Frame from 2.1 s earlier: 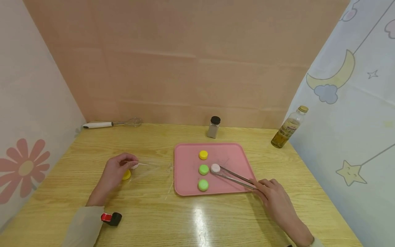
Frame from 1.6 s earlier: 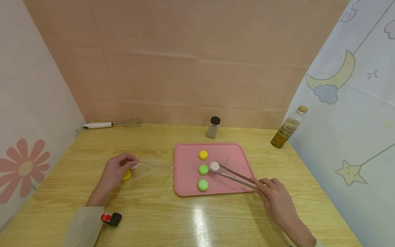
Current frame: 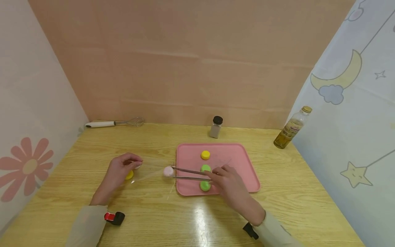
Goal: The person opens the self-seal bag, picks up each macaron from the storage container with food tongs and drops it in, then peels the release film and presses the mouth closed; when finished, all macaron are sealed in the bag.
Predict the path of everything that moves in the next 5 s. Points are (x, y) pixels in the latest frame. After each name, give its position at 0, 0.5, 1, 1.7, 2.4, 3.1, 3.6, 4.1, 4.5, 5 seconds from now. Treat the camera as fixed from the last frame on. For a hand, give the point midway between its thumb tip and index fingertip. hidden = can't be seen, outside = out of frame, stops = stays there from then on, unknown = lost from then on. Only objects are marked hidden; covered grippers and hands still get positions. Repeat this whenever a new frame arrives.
metal food tongs: (197, 176) (185, 175) (173, 173) (167, 175) (169, 174) (186, 175) (204, 177) (227, 185) (241, 189) (245, 191)
pale pink macaron: (168, 172) (156, 173) (144, 172) (138, 174) stops
right hand: (209, 181) (196, 179) (184, 178) (177, 178) (181, 179) (199, 180) (220, 183) (245, 192) (261, 198) (264, 199)

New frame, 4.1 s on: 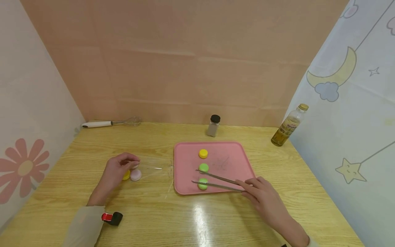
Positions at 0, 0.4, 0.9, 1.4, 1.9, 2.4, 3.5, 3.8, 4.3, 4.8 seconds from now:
metal food tongs: (225, 183) (239, 187) (242, 188) (234, 188) (231, 187) (230, 187) (213, 175) (205, 173) (194, 171) (181, 169)
green macaron: (202, 184) (202, 184) (202, 184) (202, 184) (202, 184) (202, 183) (184, 171) (177, 169) (166, 168) (153, 167)
right hand: (242, 190) (258, 195) (262, 196) (252, 195) (248, 193) (246, 193) (227, 180) (218, 177) (205, 175) (191, 172)

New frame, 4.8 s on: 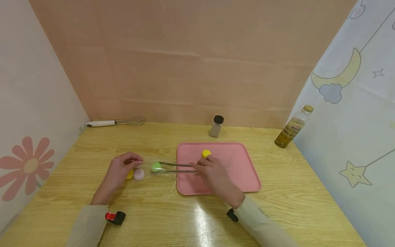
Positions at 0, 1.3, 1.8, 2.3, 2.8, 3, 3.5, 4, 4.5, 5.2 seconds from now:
metal food tongs: (185, 169) (173, 166) (177, 168) (191, 171) (204, 174) (211, 176) (226, 184) (245, 187) (243, 185) (233, 179)
green macaron: (156, 167) (146, 164) stops
right hand: (194, 172) (182, 170) (189, 172) (202, 176) (218, 179) (224, 181) (242, 190) (263, 196) (259, 194) (247, 186)

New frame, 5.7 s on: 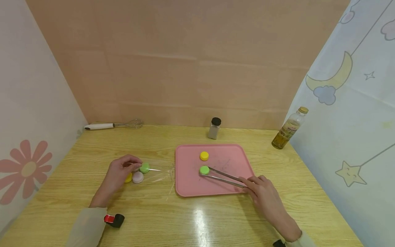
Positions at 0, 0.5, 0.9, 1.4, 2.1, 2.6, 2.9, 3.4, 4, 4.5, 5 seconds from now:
metal food tongs: (231, 180) (223, 178) (212, 176) (198, 176) (180, 176) (174, 177) (174, 177) (178, 177) (196, 177) (215, 178) (232, 178)
green macaron: (204, 170) (196, 168) (185, 169) (170, 171) (151, 175) (147, 177) stops
right hand: (245, 186) (238, 184) (226, 181) (211, 181) (191, 181) (187, 181) (187, 182) (190, 181) (211, 182) (228, 184) (247, 186)

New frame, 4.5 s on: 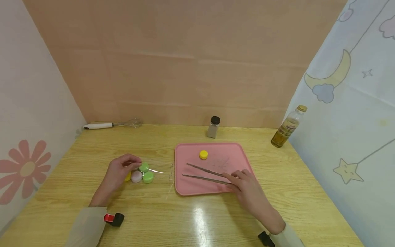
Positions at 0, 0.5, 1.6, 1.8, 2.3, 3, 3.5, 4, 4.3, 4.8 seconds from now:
metal food tongs: (214, 177) (231, 177) (233, 167) (230, 166) (228, 164) (227, 165) (221, 167) (210, 173) (202, 175) (192, 173)
yellow macaron: (204, 154) (204, 154) (204, 154) (204, 154) (204, 154) (202, 155) (195, 158) (182, 167) (174, 171) (163, 169)
right hand: (228, 182) (246, 184) (246, 173) (242, 170) (240, 168) (239, 170) (235, 173) (225, 178) (216, 180) (202, 178)

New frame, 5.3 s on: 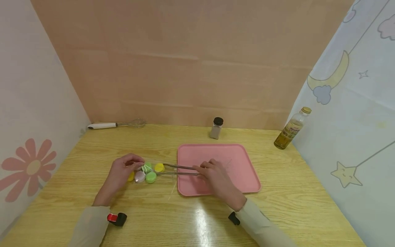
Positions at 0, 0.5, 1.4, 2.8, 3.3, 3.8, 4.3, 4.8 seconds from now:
metal food tongs: (187, 171) (184, 170) (191, 172) (263, 174) (285, 175) (282, 174) (282, 176) (285, 179)
right hand: (197, 176) (193, 175) (202, 177) (280, 186) (301, 186) (297, 184) (296, 186) (265, 183)

